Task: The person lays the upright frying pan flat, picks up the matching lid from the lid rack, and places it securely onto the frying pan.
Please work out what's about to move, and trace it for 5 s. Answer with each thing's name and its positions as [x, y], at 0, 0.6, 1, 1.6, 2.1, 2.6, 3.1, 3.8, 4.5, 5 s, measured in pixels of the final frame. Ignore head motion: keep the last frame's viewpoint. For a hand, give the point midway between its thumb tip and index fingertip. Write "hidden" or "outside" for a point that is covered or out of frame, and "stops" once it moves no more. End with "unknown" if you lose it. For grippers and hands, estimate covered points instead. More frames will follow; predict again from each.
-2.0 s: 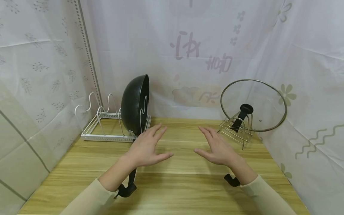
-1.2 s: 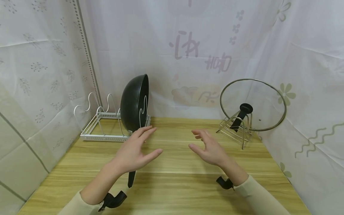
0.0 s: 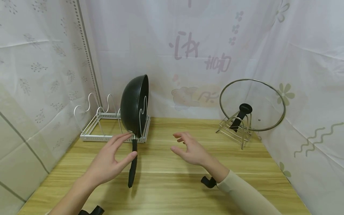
left hand: [129, 144] [124, 146] [125, 150] [130, 154] [132, 157] [136, 164] [138, 169] [137, 168] [135, 168] [134, 170]
right hand: [167, 142] [159, 142] [153, 141] [145, 141] [139, 140] [133, 141] [123, 144] [122, 141] [125, 143] [124, 144]

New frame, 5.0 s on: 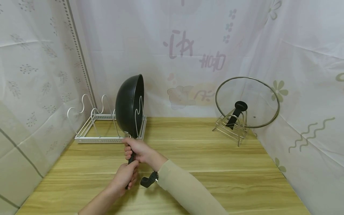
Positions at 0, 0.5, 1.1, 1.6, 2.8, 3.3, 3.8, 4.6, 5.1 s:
black frying pan: [130, 107] [130, 107] [130, 106] [130, 104] [128, 98] [129, 95] [129, 93] [126, 86] [124, 82]

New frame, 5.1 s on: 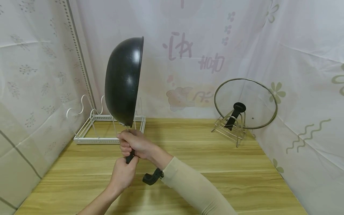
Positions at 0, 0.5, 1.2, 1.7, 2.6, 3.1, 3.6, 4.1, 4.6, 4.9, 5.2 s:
black frying pan: [124, 83] [125, 81] [134, 82] [141, 82] [150, 83] [155, 84] [159, 84] [162, 86] [165, 87] [166, 88] [169, 89]
left hand: [130, 165] [130, 165] [134, 164] [137, 164] [143, 165] [145, 165] [147, 164] [149, 163] [150, 162] stops
right hand: [117, 141] [119, 140] [123, 139] [128, 138] [135, 135] [139, 133] [142, 132] [144, 131] [146, 130] [147, 130] [149, 129]

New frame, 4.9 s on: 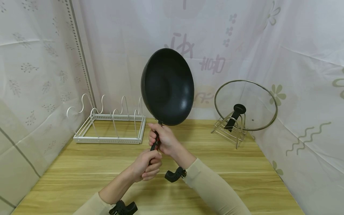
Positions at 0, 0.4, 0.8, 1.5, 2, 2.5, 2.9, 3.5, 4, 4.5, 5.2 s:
black frying pan: [167, 88] [170, 90] [173, 93] [175, 95] [176, 96] [177, 98] [178, 100] [178, 101] [179, 103] [181, 105] [182, 108]
left hand: [151, 162] [151, 161] [151, 160] [153, 159] [154, 158] [157, 156] [157, 156] stops
right hand: [148, 130] [149, 129] [152, 128] [155, 126] [158, 124] [161, 123] [162, 124] [162, 124] [163, 125] stops

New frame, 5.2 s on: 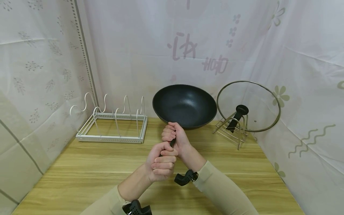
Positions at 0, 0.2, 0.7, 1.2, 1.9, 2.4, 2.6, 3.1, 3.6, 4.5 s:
black frying pan: [184, 107] [184, 108] [185, 110] [185, 112] [186, 113] [186, 114] [186, 114] [185, 115] stops
left hand: [162, 153] [162, 153] [163, 154] [165, 155] [166, 156] [167, 157] stops
right hand: [167, 127] [168, 127] [168, 129] [169, 130] [170, 131] [170, 132] [170, 132] [170, 133] stops

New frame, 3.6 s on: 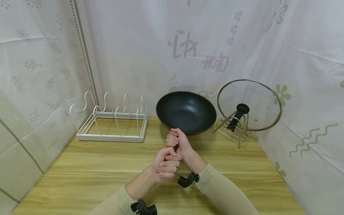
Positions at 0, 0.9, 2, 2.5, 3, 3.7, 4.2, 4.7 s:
black frying pan: [186, 115] [186, 116] [187, 118] [187, 120] [187, 121] [187, 124] stops
right hand: [170, 133] [170, 135] [170, 137] [170, 138] [171, 139] [171, 141] stops

